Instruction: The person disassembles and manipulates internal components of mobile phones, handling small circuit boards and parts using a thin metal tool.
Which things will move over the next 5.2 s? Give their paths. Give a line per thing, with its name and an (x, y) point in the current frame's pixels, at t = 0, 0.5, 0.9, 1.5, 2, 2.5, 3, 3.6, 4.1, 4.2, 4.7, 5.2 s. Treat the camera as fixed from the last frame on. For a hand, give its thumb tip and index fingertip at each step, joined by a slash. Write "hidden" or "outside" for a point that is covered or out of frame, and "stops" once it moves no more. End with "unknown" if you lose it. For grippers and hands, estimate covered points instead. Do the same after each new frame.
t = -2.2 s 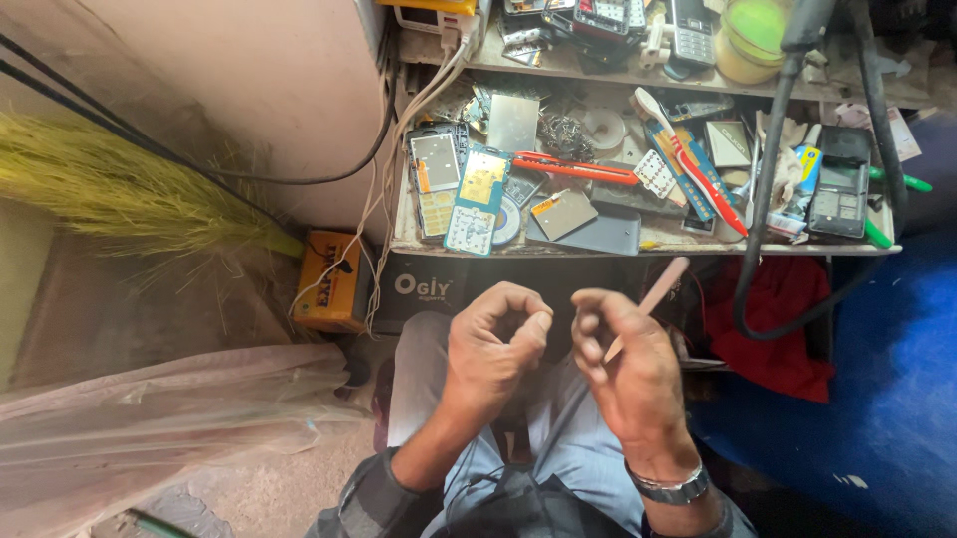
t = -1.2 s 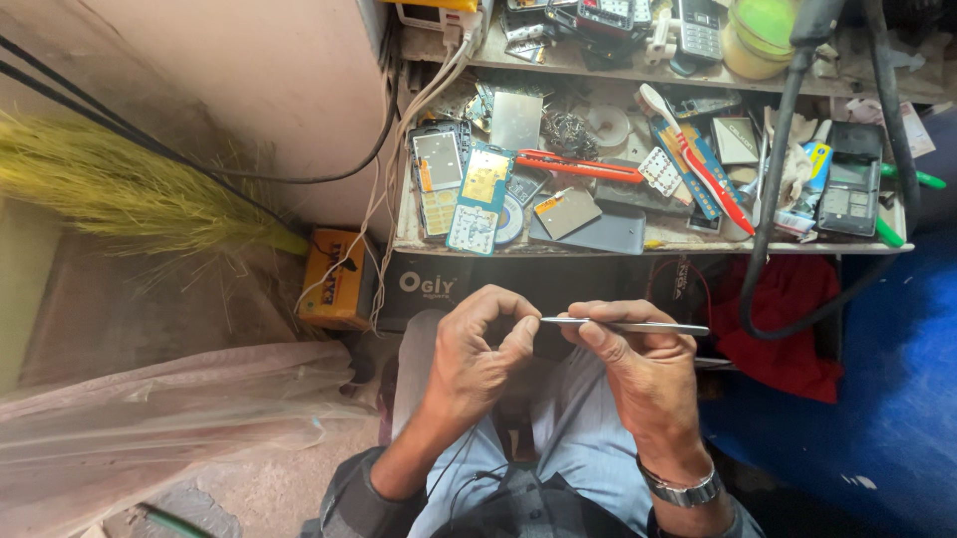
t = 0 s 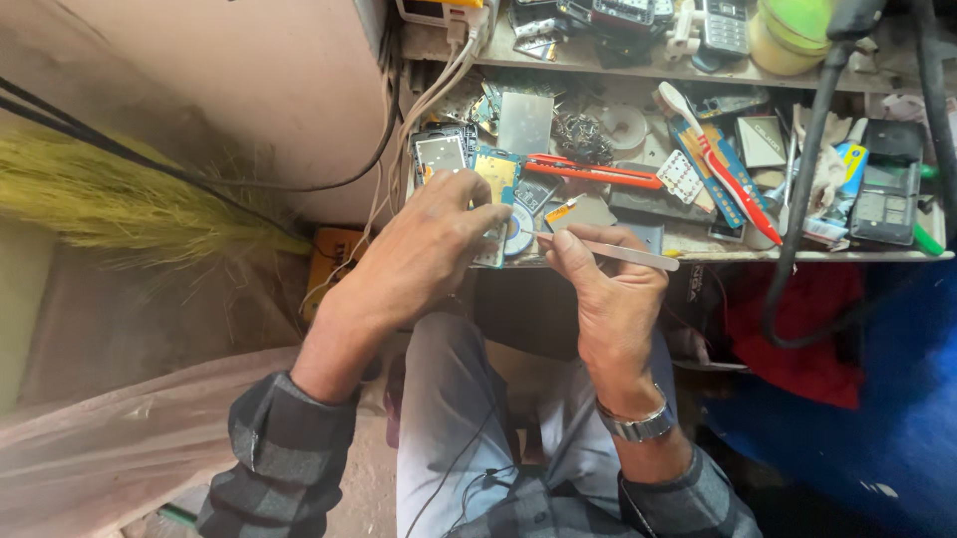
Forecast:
metal tweezers: (603, 248) (589, 242) (578, 247) (580, 233) (582, 229) (585, 226) (590, 229) (583, 238) stops
left hand: (485, 247)/(507, 215) (489, 249)/(489, 219) (492, 247)/(488, 220) (493, 248)/(487, 222) stops
right hand: (566, 239)/(570, 230) (544, 230)/(551, 225) (531, 237)/(540, 224) (541, 227)/(550, 219) (543, 225)/(552, 214) (546, 219)/(554, 214) (556, 220)/(560, 216) (546, 232)/(551, 222) stops

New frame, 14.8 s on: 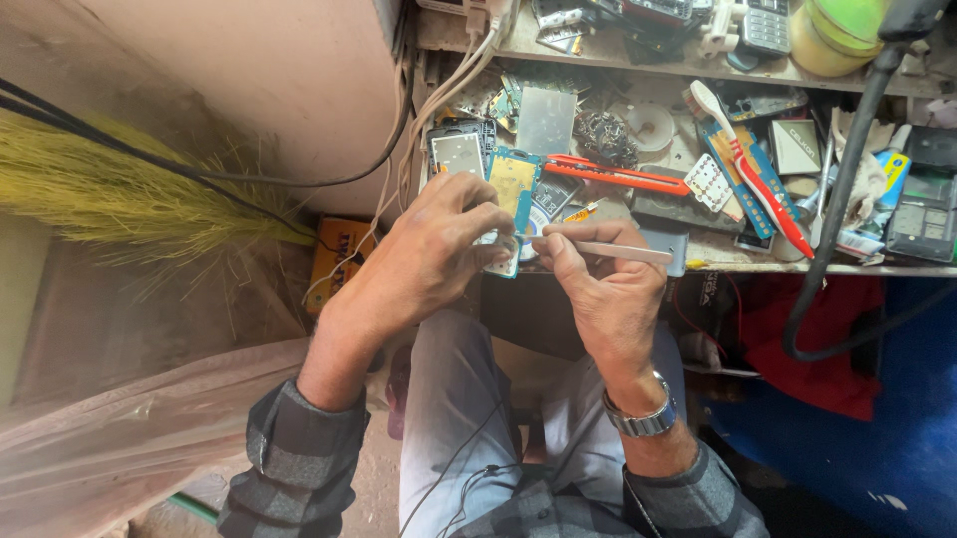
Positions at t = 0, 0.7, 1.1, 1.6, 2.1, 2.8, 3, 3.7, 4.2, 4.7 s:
metal tweezers: (595, 248) (593, 246) (595, 245) (604, 243) (612, 241) (647, 253) (656, 256) (568, 283) (583, 276) (613, 342)
blue phone circuit board with white keypad: (507, 212) (506, 212) (507, 212) (506, 211) (507, 212) (505, 210) (504, 209) (505, 207) (515, 204) (523, 293)
left hand: (504, 261)/(506, 229) (502, 261)/(506, 229) (504, 261)/(506, 229) (503, 260)/(505, 225) (504, 260)/(504, 226) (493, 262)/(507, 251) (490, 264)/(518, 238) (509, 261)/(510, 192) (496, 238)/(464, 179) (541, 315)/(514, 247)
right hand: (556, 239)/(563, 230) (553, 235)/(558, 228) (556, 235)/(563, 226) (564, 231)/(574, 224) (575, 229)/(588, 221) (611, 239)/(619, 229) (621, 242)/(628, 231) (539, 273)/(522, 272) (539, 265)/(529, 268) (572, 341)/(560, 344)

